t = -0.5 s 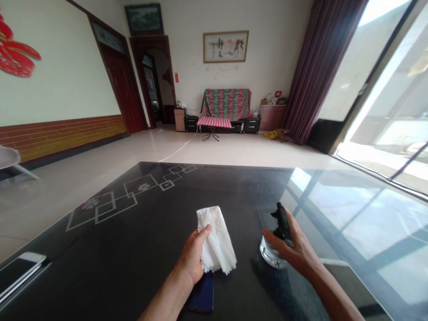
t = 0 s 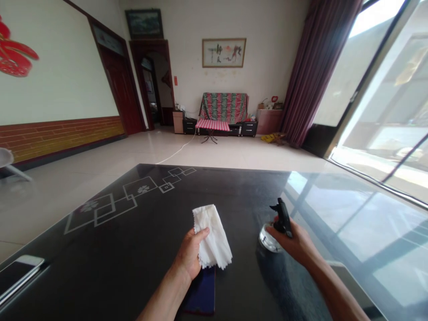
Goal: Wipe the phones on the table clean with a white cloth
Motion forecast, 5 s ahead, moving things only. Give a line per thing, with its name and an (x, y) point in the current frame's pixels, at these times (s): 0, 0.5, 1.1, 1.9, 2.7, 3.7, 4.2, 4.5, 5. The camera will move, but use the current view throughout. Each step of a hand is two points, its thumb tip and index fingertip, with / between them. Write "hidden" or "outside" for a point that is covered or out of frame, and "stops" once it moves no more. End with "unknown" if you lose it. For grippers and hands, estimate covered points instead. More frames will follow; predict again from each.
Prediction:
white cloth: (213, 236) (212, 238) (210, 297) (233, 278) (216, 251) (217, 286) (238, 240) (203, 253) (200, 263)
left hand: (211, 228)/(210, 225) (209, 230)/(208, 224) (208, 275)/(209, 265) (223, 277)/(218, 241) (211, 269)/(207, 237) (212, 274)/(215, 247) (190, 241)/(194, 237) (187, 263)/(199, 227) (186, 248)/(202, 226)
right hand: (269, 225)/(275, 223) (276, 231)/(289, 222) outside/(225, 252) (244, 305)/(246, 280) (211, 267)/(209, 267) (227, 276)/(230, 246) (240, 238)/(241, 233) (220, 262)/(211, 259) (207, 279)/(194, 263)

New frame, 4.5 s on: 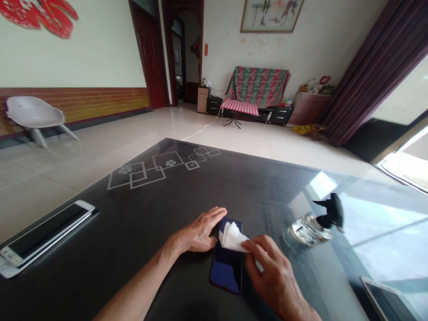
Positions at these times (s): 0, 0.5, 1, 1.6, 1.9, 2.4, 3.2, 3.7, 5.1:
white cloth: (234, 238) (228, 246) (225, 222) (228, 260) (228, 261) (225, 223) (222, 265) (225, 248) (231, 273)
left hand: (214, 242)/(229, 212) (213, 228)/(231, 212) (216, 227)/(226, 207) (214, 226)/(229, 208) (217, 230)/(228, 208) (215, 228)/(226, 207) stops
right hand: (252, 252)/(243, 247) (234, 263)/(222, 245) (234, 226)/(223, 223) (236, 273)/(220, 267) (237, 272)/(223, 267) (234, 229)/(223, 226) (230, 274)/(216, 271) (233, 253)/(219, 251) (239, 288)/(222, 274)

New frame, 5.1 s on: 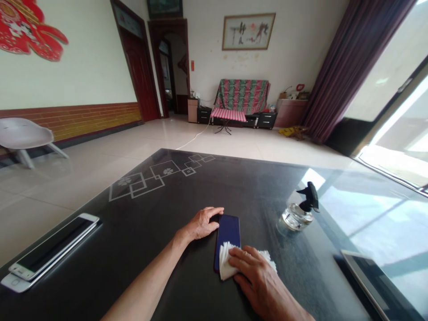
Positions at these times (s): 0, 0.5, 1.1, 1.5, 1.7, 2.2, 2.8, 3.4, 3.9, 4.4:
white cloth: (232, 259) (231, 251) (230, 218) (233, 225) (235, 239) (230, 232) (222, 216) (230, 254) (220, 224) (227, 253)
left hand: (215, 223)/(225, 209) (211, 221)/(218, 207) (211, 223)/(217, 208) (212, 222)/(218, 207) (212, 222)/(219, 207) (212, 222)/(219, 207) (208, 219)/(216, 202) stops
right hand: (240, 271)/(224, 262) (237, 258)/(228, 261) (231, 218)/(225, 223) (235, 228)/(231, 234) (237, 240)/(234, 250) (232, 235)/(228, 242) (225, 216)/(217, 218) (229, 255)/(218, 258) (222, 224)/(212, 225) (225, 254)/(216, 254)

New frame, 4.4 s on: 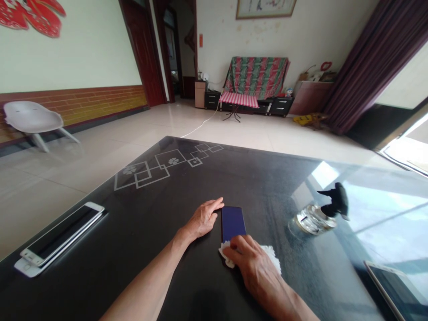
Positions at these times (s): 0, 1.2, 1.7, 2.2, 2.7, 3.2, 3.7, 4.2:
white cloth: (235, 254) (238, 213) (239, 211) (246, 219) (253, 253) (243, 266) (240, 259) (243, 262)
right hand: (233, 255)/(222, 254) (242, 215)/(232, 212) (243, 213)/(233, 210) (251, 223)/(240, 219) (260, 259)/(243, 253) (240, 273)/(230, 267) (240, 263)/(229, 260) (243, 264)/(232, 262)

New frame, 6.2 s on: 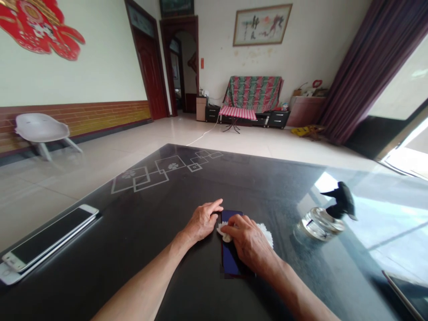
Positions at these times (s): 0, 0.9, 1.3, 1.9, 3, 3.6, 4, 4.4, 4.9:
white cloth: (229, 232) (231, 240) (230, 241) (230, 244) (235, 212) (248, 211) (249, 210) (251, 214) (246, 231)
left hand: (215, 214)/(224, 200) (213, 214)/(224, 199) (213, 214)/(224, 199) (213, 214)/(225, 200) (222, 278)/(225, 208) (233, 265)/(241, 204) (237, 266)/(241, 205) (239, 266)/(241, 205) (237, 263)/(239, 202)
right hand: (232, 231)/(220, 232) (236, 239)/(222, 237) (234, 242)/(222, 243) (236, 245)/(222, 246) (239, 211)/(230, 212) (253, 211)/(242, 208) (255, 211)/(242, 206) (257, 216)/(245, 215) (246, 235)/(239, 234)

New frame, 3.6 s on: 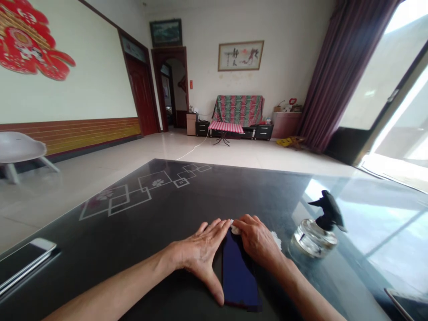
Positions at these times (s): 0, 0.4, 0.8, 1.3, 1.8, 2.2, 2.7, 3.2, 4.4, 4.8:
white cloth: (237, 229) (239, 228) (241, 233) (235, 255) (237, 222) (237, 221) (240, 216) (240, 223) (236, 227) (235, 212)
left hand: (221, 303)/(229, 221) (226, 304)/(229, 222) (229, 304)/(230, 223) (227, 299)/(227, 220) (230, 265)/(222, 210) (234, 266)/(231, 206) (235, 264)/(230, 206) (241, 261)/(237, 254) (229, 221)/(232, 210) (228, 222)/(232, 210)
right hand: (243, 228)/(231, 226) (244, 228)/(231, 224) (246, 235)/(234, 235) (235, 260)/(227, 259) (242, 223)/(230, 221) (243, 223)/(229, 218) (247, 218)/(235, 217) (248, 224)/(235, 222) (241, 227)/(232, 232) (240, 211)/(230, 212)

